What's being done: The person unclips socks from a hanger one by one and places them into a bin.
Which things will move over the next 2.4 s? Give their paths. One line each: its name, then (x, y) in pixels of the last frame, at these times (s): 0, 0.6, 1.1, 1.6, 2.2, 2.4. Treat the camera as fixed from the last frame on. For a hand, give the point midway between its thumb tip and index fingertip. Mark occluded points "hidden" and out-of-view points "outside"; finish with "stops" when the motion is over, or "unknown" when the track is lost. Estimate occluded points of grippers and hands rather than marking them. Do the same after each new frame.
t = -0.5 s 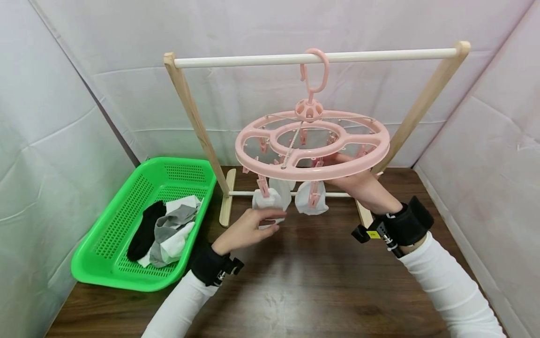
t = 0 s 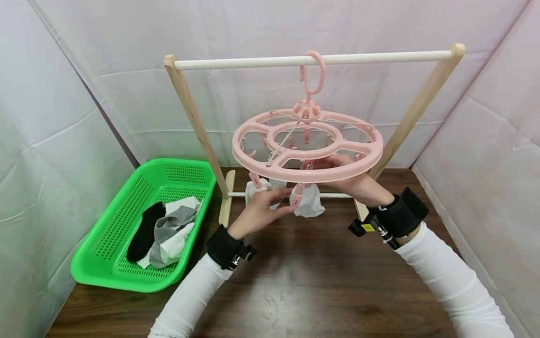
white sock: (309, 201) (308, 204) (304, 209) (295, 224) (263, 224) (247, 228)
left hand: (295, 199) (299, 194) (297, 196) (293, 213) (263, 215) (250, 213)

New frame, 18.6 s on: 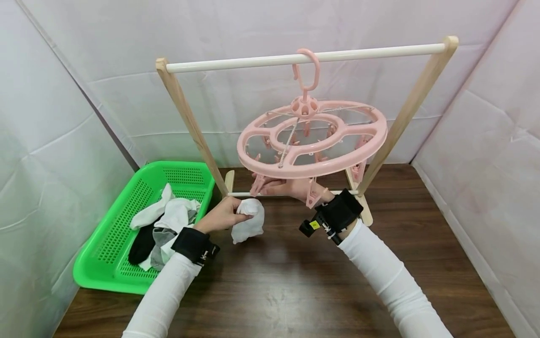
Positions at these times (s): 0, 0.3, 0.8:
white sock: hidden (246, 218) (223, 208)

